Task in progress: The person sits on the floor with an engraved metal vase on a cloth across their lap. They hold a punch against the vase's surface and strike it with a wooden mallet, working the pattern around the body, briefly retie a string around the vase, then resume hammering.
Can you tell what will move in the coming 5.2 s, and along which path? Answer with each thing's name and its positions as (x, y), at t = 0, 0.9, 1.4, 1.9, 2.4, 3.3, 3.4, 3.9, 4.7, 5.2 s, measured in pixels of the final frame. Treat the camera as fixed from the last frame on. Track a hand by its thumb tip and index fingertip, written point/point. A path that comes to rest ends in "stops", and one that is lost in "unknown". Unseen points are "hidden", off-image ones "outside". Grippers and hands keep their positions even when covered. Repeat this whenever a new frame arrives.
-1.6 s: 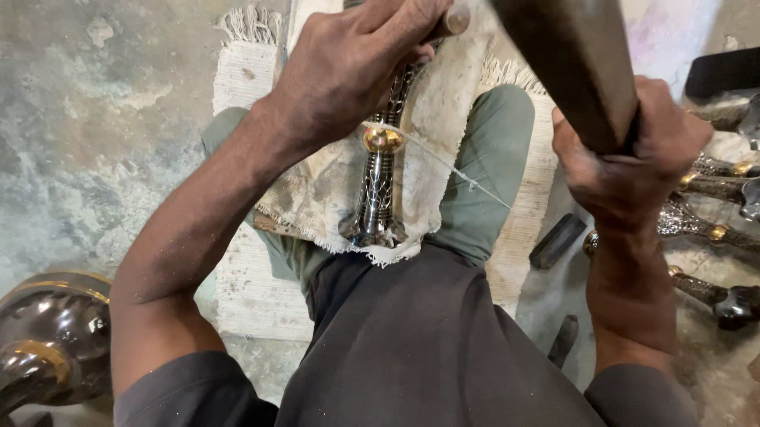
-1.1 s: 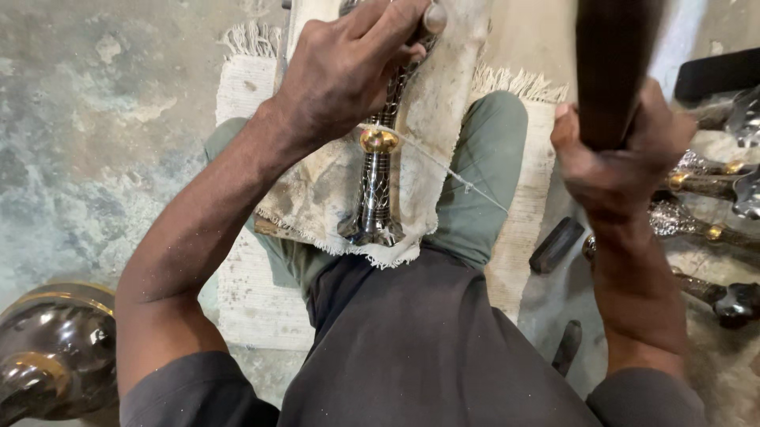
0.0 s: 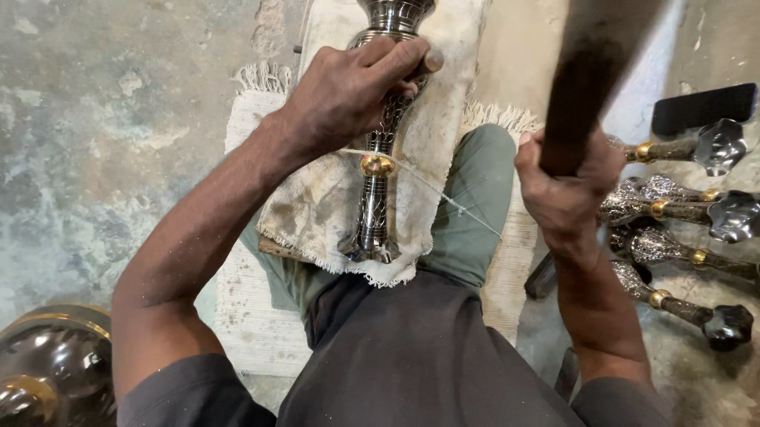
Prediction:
long wooden mallet stick: (590, 65) (502, 67) (530, 59) (577, 59) (520, 69) (504, 106) (569, 98) (594, 97) (677, 134) (583, 111)
metal engraving punch: (424, 66) (429, 60) (434, 51) (434, 45) (432, 48) (455, 51) (456, 53) (460, 53) (466, 62) (467, 61)
left hand: (412, 79)/(425, 46) (423, 70)/(427, 50) (429, 67)/(437, 29) (425, 66)/(434, 33) (424, 55)/(438, 34) (437, 64)/(474, 42) (435, 64)/(470, 43) (444, 66)/(485, 41) (445, 66)/(467, 53) (457, 70)/(475, 51)
right hand: (541, 135)/(558, 121) (529, 146)/(548, 142) (551, 135)/(571, 127) (547, 138)/(573, 120) (546, 142)/(563, 109) (516, 176)/(528, 161) (533, 163)/(549, 146) (568, 170)/(586, 170) (572, 186)/(587, 187) (576, 187)/(594, 194)

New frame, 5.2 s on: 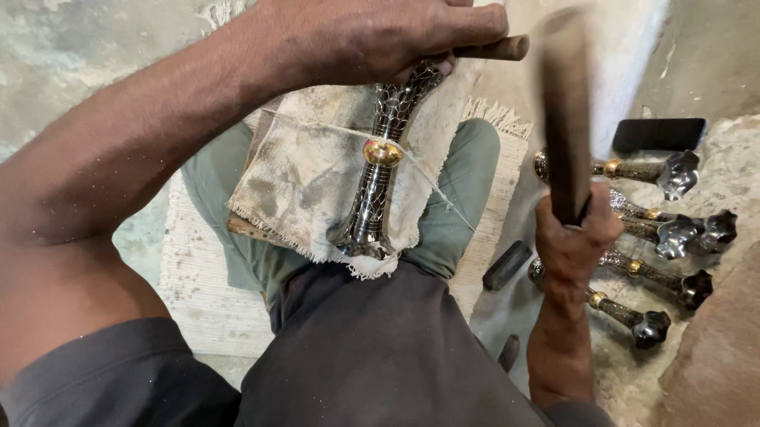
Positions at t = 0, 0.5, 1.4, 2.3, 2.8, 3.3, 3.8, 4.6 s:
long wooden mallet stick: (566, 119) (609, 142) (608, 131) outside outside outside outside (589, 51)
metal engraving punch: (484, 49) (486, 58) (483, 60) outside outside outside outside (435, 40)
left hand: (473, 56)/(496, 39) (459, 46)/(503, 38) (468, 62)/(503, 48) (456, 18)/outside (449, 11)/outside (451, 19)/outside (433, 2)/outside (421, 60)/(441, 12)
right hand: (548, 191)/(564, 200) (540, 188)/(558, 177) (543, 185)/(567, 180) (630, 70)/(650, 41) (625, 41)/outside (626, 50)/(631, 13) (628, 21)/outside (523, 146)/(554, 119)

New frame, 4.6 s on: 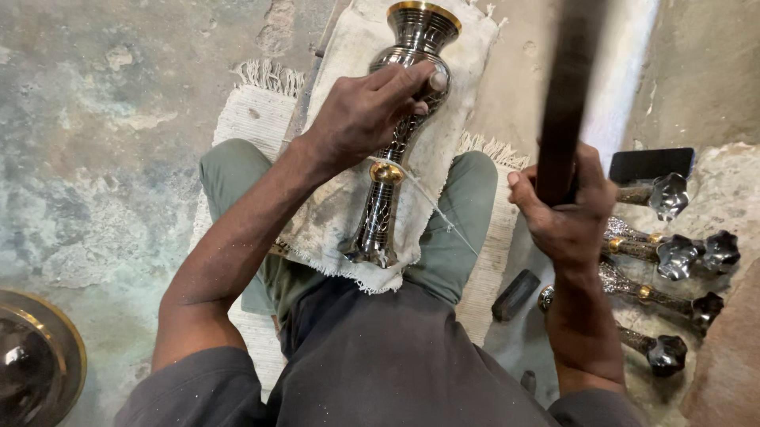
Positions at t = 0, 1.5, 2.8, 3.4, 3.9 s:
long wooden mallet stick: (568, 89) (486, 84) (504, 79) (535, 39) (500, 42)
metal engraving punch: (432, 83) (431, 84) (400, 48) (413, 60) (413, 59)
left hand: (421, 100)/(435, 60) (423, 98)/(437, 63) (419, 58)/(422, 11) (421, 77)/(418, 33) (423, 76)/(423, 33)
right hand: (517, 173)/(544, 147) (540, 158)/(564, 116) (547, 159)/(560, 119) (586, 100)/(584, 74) (569, 95)/(566, 81)

